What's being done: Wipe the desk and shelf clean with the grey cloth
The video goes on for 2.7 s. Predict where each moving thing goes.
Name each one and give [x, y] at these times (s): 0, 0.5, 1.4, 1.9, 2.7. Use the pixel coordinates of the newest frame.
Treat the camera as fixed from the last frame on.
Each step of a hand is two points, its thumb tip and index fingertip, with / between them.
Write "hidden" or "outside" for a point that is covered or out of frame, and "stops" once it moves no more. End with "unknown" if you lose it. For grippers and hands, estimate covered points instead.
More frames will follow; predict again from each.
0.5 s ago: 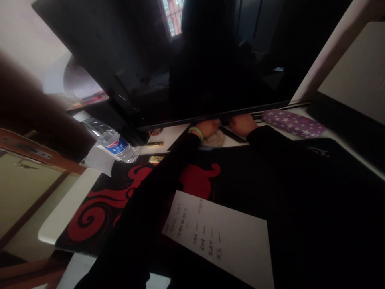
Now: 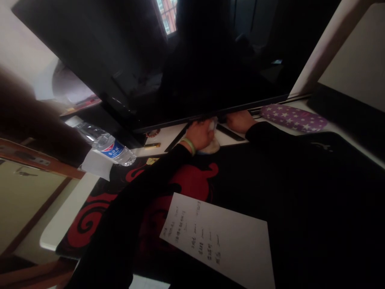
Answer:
grey cloth with blue trim: [211, 145] [212, 145] [211, 147] [211, 148] [209, 153]

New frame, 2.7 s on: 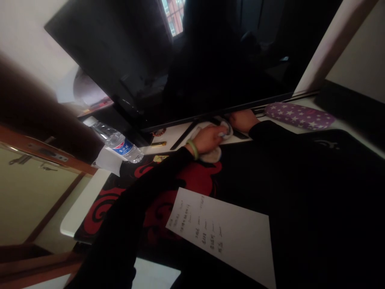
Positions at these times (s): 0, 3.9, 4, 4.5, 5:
grey cloth with blue trim: [213, 151] hidden [219, 136] [218, 137] [219, 141]

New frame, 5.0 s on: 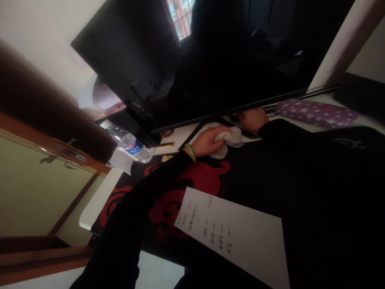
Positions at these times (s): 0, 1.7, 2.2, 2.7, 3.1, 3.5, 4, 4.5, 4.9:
grey cloth with blue trim: [227, 140] [194, 142] [215, 149] [207, 149] [209, 156] [203, 168] [191, 177] [195, 164] [200, 159]
small flat yellow packet: [167, 159] [167, 159] [169, 160] [171, 161] [170, 160] [164, 152] [156, 146] [169, 154] [174, 159]
left hand: [221, 139]/[230, 131] [224, 161]/[230, 145] [174, 156]/[180, 150] [169, 163]/[175, 157] [169, 163]/[171, 159] [167, 154]/[165, 153] [160, 143]/[163, 146] [173, 156]/[171, 157] [177, 161]/[174, 159]

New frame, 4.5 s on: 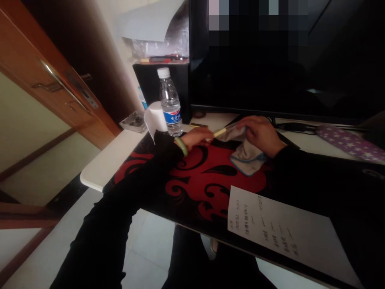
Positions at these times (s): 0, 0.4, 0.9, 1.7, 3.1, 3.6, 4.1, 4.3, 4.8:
grey cloth with blue trim: [247, 151] [240, 149] [231, 150] [238, 145] [214, 150] [226, 128] [245, 140] stops
small flat yellow packet: [220, 132] [222, 140] [217, 122] [270, 139] [275, 138] stops
slim gold lighter: [199, 125] [199, 125] [199, 125] [199, 125] [240, 124] [271, 132] [279, 134] stops
white handwritten paper note: [287, 229] [287, 229] [287, 229] [287, 229] [287, 229] [287, 229] [287, 229] [287, 229] [306, 180]
left hand: [215, 137]/[213, 136] [215, 143]/[215, 140] [214, 127]/[213, 127] [230, 163]/[237, 152] [234, 128]/[244, 120] [266, 131]/[272, 134] [283, 190]/[301, 176] [259, 254]/[285, 237] [238, 173]/[248, 160]
right hand: [243, 133]/[232, 130] [227, 131]/[225, 124] [224, 122]/[216, 123] [272, 141]/[279, 137] [206, 153]/[205, 141] [206, 156]/[199, 143] [230, 154]/[214, 139] [266, 216]/[248, 168] [332, 205]/[313, 181]

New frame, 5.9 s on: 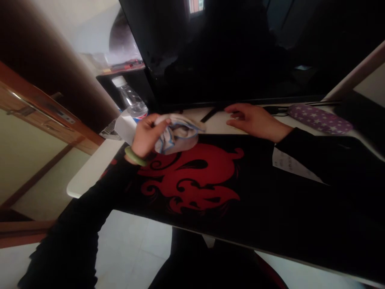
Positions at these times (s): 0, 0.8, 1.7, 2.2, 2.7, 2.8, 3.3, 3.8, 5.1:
grey cloth with blue trim: [177, 133] [210, 128] [221, 137] [228, 143] [198, 129] [197, 128] [194, 134] [174, 147] [189, 134]
small flat yellow packet: [246, 122] [249, 114] [248, 116] [249, 115] [246, 117] [244, 117] [243, 121] [242, 124] [240, 124]
left hand: [167, 116]/[165, 123] [237, 133]/[244, 128] unknown
right hand: [224, 124]/[222, 114] [247, 117]/[246, 115] [245, 120]/[245, 116] [246, 118]/[246, 116] [244, 121]/[247, 119] [243, 122]/[246, 120] [243, 125]/[244, 120] [241, 127]/[242, 120] [237, 127]/[239, 120]

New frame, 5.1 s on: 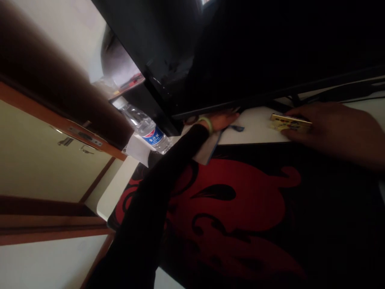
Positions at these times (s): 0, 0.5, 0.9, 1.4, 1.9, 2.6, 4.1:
grey cloth with blue trim: [208, 144] [211, 146] [206, 148] [215, 145] [205, 146] [213, 143] [188, 154]
small flat yellow packet: [286, 125] [286, 125] [285, 124] [288, 126] [287, 126] [288, 127] [275, 137]
slim gold lighter: [292, 120] [292, 119] [291, 119] [295, 120] [293, 120] [293, 122] [281, 133]
left hand: [236, 114]/[239, 107] [235, 116]/[242, 107] [233, 122]/[241, 110] [240, 113]/[239, 108] [216, 117]/[211, 115] [231, 114]/[231, 108] [209, 159]/[208, 144]
right hand: [281, 129]/[283, 116] [281, 128]/[285, 116] [282, 129]/[283, 116] [282, 129]/[286, 117] [286, 130]/[285, 116] [284, 132]/[285, 116] [196, 133]/[199, 130]

